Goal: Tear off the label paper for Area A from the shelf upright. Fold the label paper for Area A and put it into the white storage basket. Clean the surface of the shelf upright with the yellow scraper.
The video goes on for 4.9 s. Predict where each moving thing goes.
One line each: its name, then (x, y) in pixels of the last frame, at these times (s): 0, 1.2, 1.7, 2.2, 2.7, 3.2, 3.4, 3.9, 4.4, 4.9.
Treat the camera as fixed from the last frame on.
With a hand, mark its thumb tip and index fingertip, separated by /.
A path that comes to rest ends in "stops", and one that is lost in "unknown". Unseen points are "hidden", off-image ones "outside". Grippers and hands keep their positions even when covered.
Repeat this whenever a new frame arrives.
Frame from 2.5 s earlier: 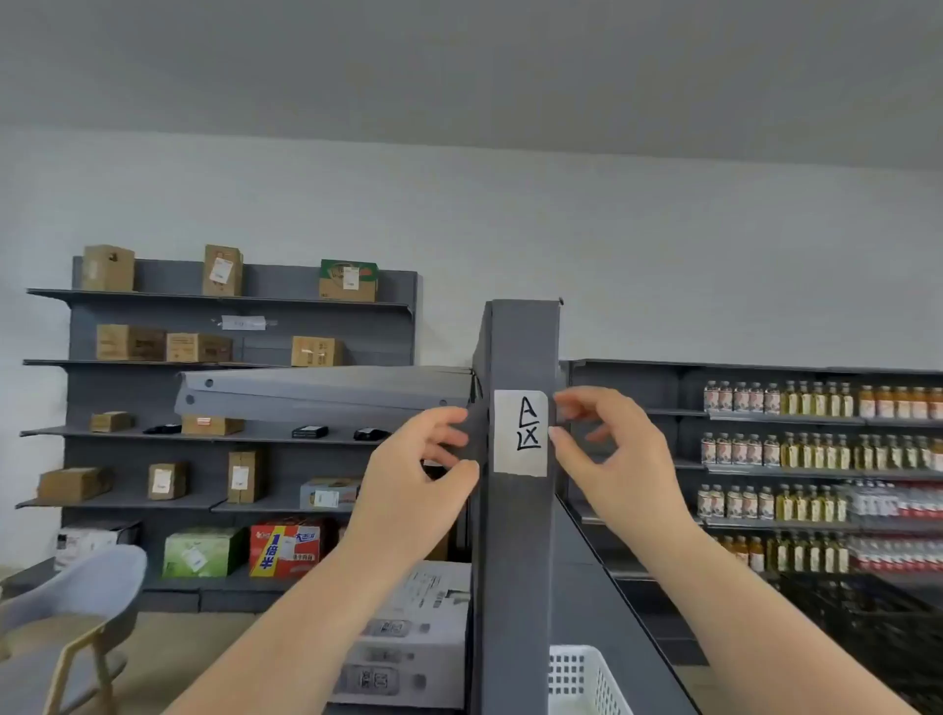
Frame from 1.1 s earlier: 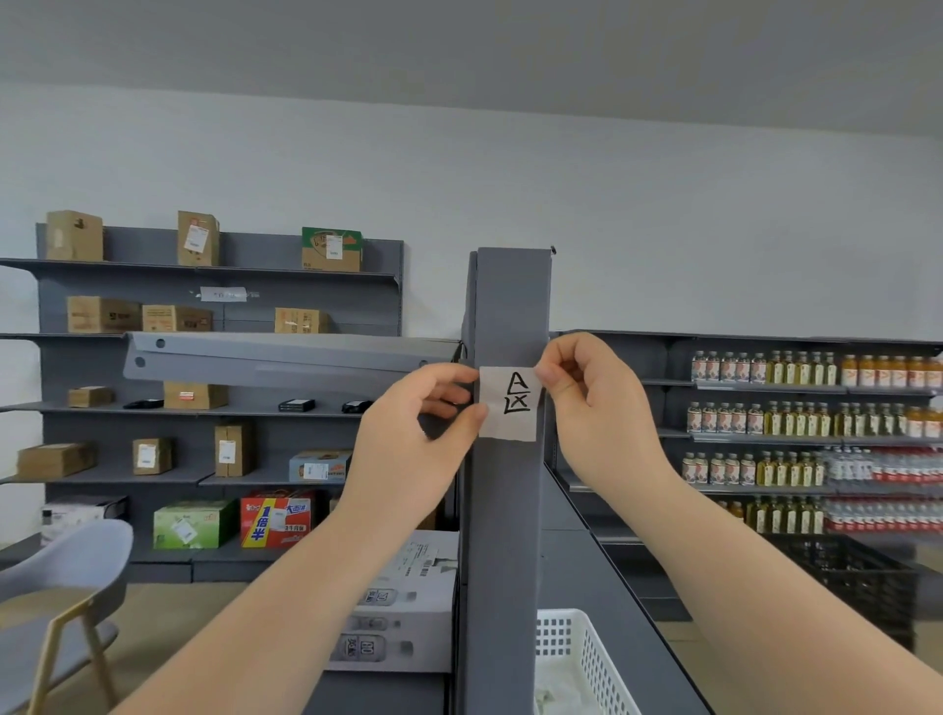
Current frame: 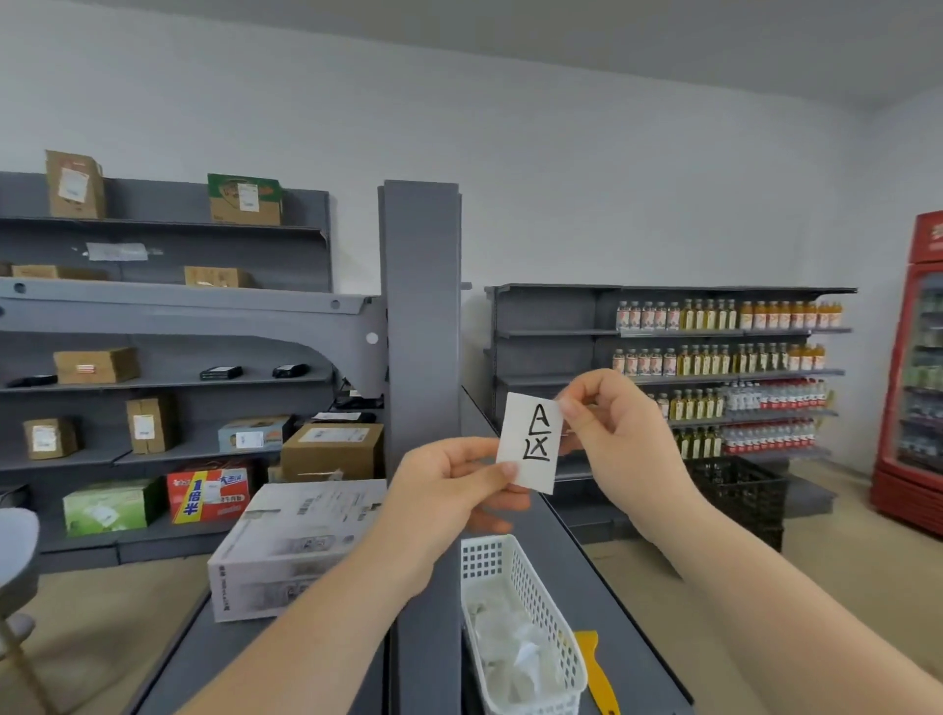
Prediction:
white paper label marked A区: (530, 442) (605, 609) (595, 619) (590, 617) (578, 613) (566, 609) (570, 613) (519, 623) hidden hidden
left hand: (515, 464)/(515, 445) (589, 604)/(596, 595) (583, 595)/(595, 604) (592, 615)/(583, 616) (585, 605)/(590, 609) (577, 616)/(573, 615) (568, 615)/(567, 599) (378, 692)/(387, 688) outside (293, 691)/(314, 678)
right hand: (566, 397)/(563, 405) (614, 611)/(616, 602) (610, 638)/(605, 618) (605, 618)/(602, 614) (588, 612)/(574, 607) (576, 616)/(581, 626) (580, 611)/(582, 623) (532, 616)/(528, 619) (525, 613)/(520, 611) outside/(593, 665)

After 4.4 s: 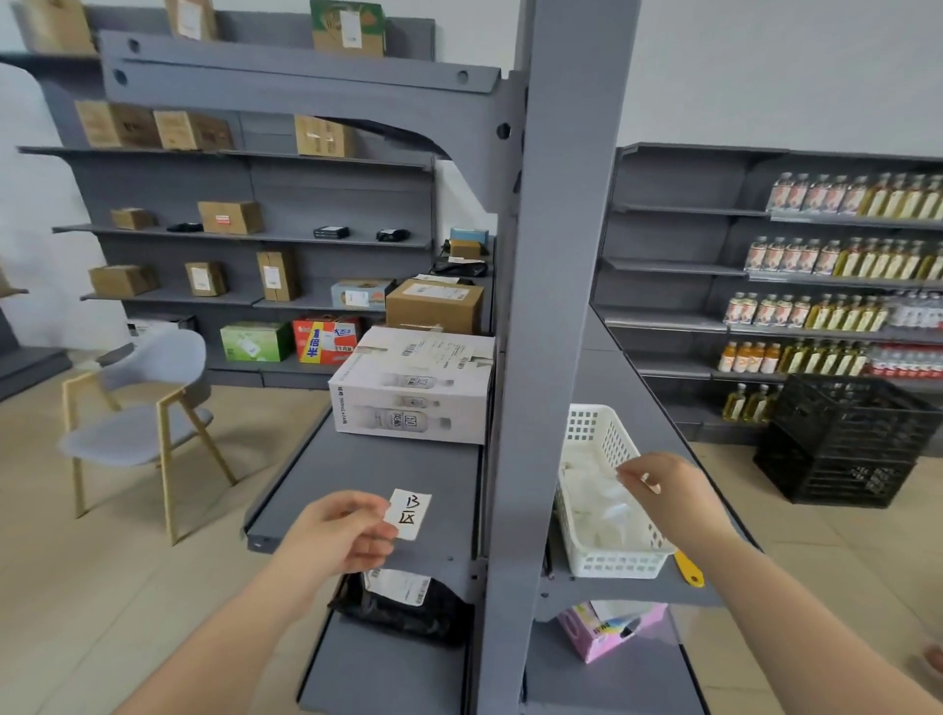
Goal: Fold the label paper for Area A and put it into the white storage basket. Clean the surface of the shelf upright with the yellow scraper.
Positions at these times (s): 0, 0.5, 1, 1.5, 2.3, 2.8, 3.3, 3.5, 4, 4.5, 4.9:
yellow plastic scraper: (688, 568) (688, 568) (722, 527) outside outside (614, 25) (600, 142) (628, 87) (753, 266) (756, 499) (717, 558)
left hand: (382, 514)/(387, 513) (403, 492)/(420, 486) (418, 428)/(432, 422) (514, 153)/outside (542, 255)/(511, 27) (543, 255)/(511, 28) (537, 265)/(504, 41) (547, 252)/(512, 36) (644, 368)/(681, 280) (664, 520)/(675, 464) (650, 540)/(660, 484)
right hand: (623, 478)/(616, 474) (724, 650)/(685, 537) (728, 529)/(726, 498) outside outside outside (610, 111)/(613, 93) (654, 56)/(658, 38) (781, 267)/(777, 243) (776, 517)/(769, 496) (719, 575)/(705, 555)

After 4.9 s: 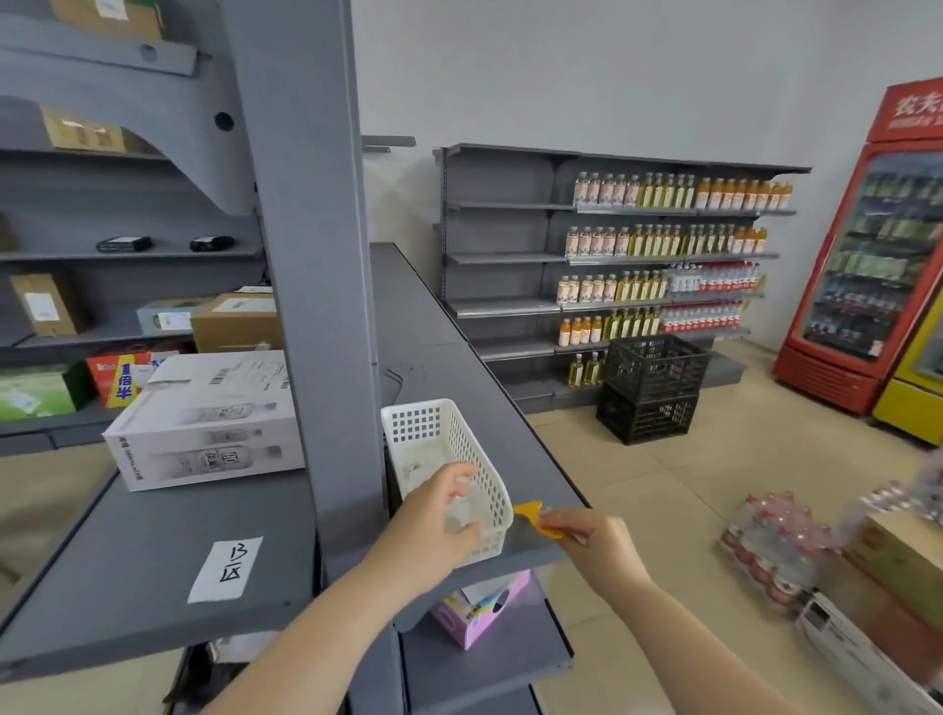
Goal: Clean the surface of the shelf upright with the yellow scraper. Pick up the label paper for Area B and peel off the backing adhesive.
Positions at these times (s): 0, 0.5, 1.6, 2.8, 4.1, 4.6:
yellow plastic scraper: (544, 520) (522, 511) stops
white paper label marked B区: (225, 569) (225, 569) (225, 569) (222, 587) (248, 496) (270, 490)
left hand: (480, 523)/(483, 468) (465, 528)/(472, 481) (175, 617)/(165, 564) (189, 629)/(202, 642) (236, 506)/(260, 494) (260, 496)/(286, 492)
right hand: (548, 534)/(533, 521) (525, 559)/(517, 506) (246, 625)/(227, 567) (246, 619)/(236, 614) (250, 503)/(222, 492) (271, 496)/(254, 480)

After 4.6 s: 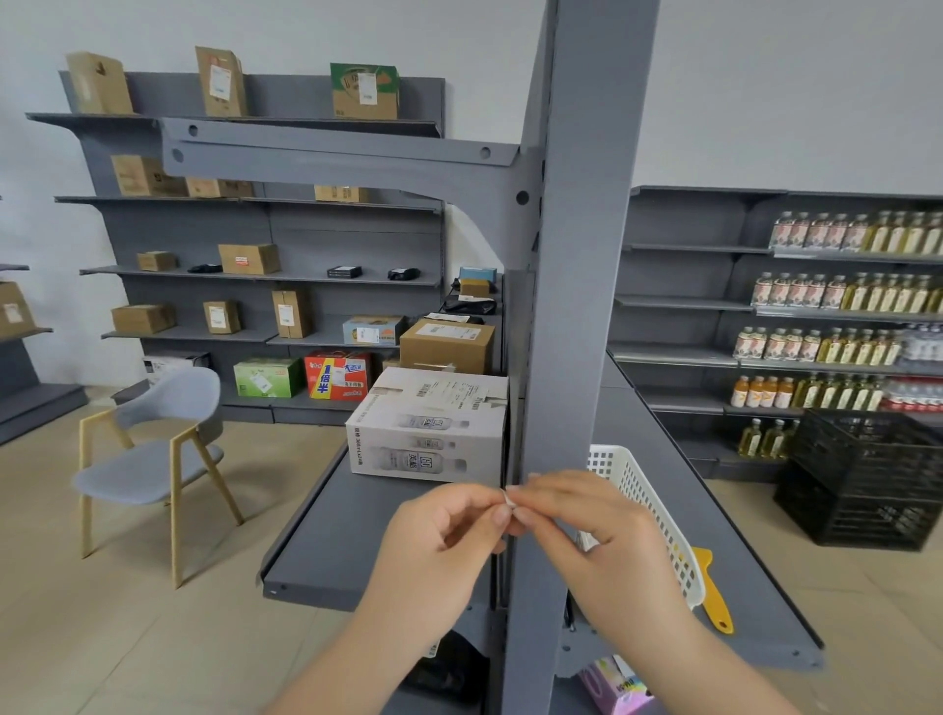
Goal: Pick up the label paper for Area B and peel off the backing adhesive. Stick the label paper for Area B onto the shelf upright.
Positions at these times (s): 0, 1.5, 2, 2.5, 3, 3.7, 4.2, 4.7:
white paper label marked B区: (508, 503) (529, 512) (616, 495) (715, 477) (849, 502) (788, 518) (706, 501) (699, 483)
translucent label backing sheet: hidden (526, 530) (552, 531) (623, 545) (671, 530) (636, 530) hidden hidden
left hand: (502, 506)/(527, 509) (500, 532)/(525, 538) (500, 553)/(525, 563) (586, 572)/(605, 582) (652, 557)/(668, 562) (651, 564)/(662, 531) (683, 479)/(713, 518) (664, 483)/(696, 493)
right hand: (521, 510)/(505, 491) (556, 495)/(553, 507) (658, 470)/(652, 478) (768, 451)/(759, 456) (907, 486)/(898, 486) (832, 501)/(827, 503) (730, 514)/(726, 518) (764, 443)/(754, 441)

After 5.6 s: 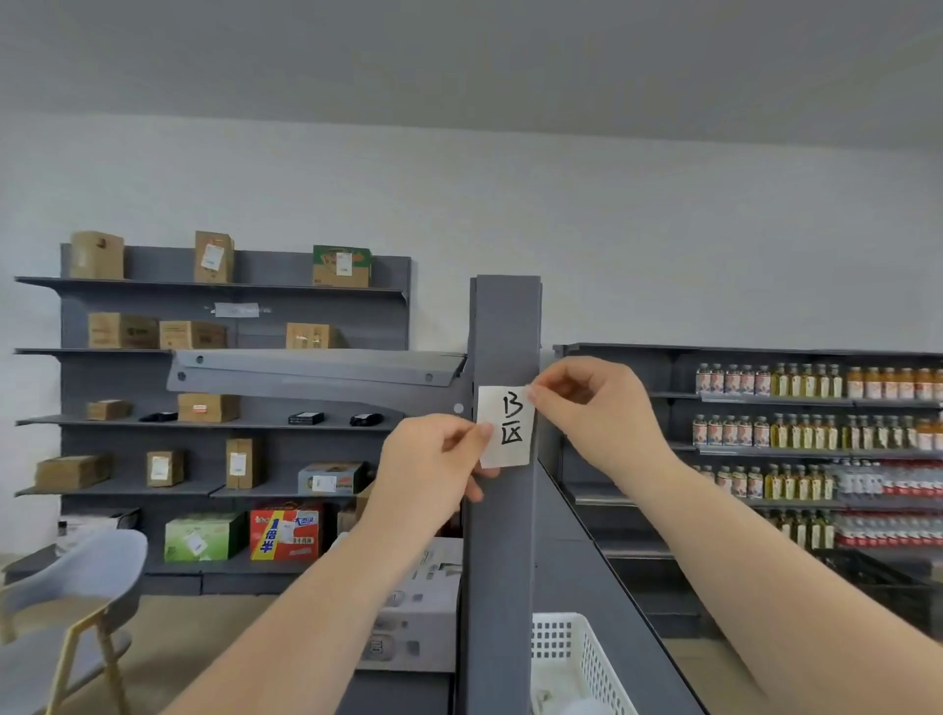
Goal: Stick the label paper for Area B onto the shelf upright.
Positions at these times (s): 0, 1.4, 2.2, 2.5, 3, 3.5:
white paper label marked B区: (505, 425) (507, 397) stops
left hand: (489, 417)/(498, 436) (491, 387)/(480, 423) (495, 353)/(464, 375) (508, 345)/(468, 319) (514, 366)/(472, 312) (518, 425)/(465, 333)
right hand: (532, 388)/(533, 398) (531, 367)/(531, 373) (542, 346)/(552, 342) (513, 354)/(542, 350) (515, 360)/(540, 381) (514, 427)/(541, 433)

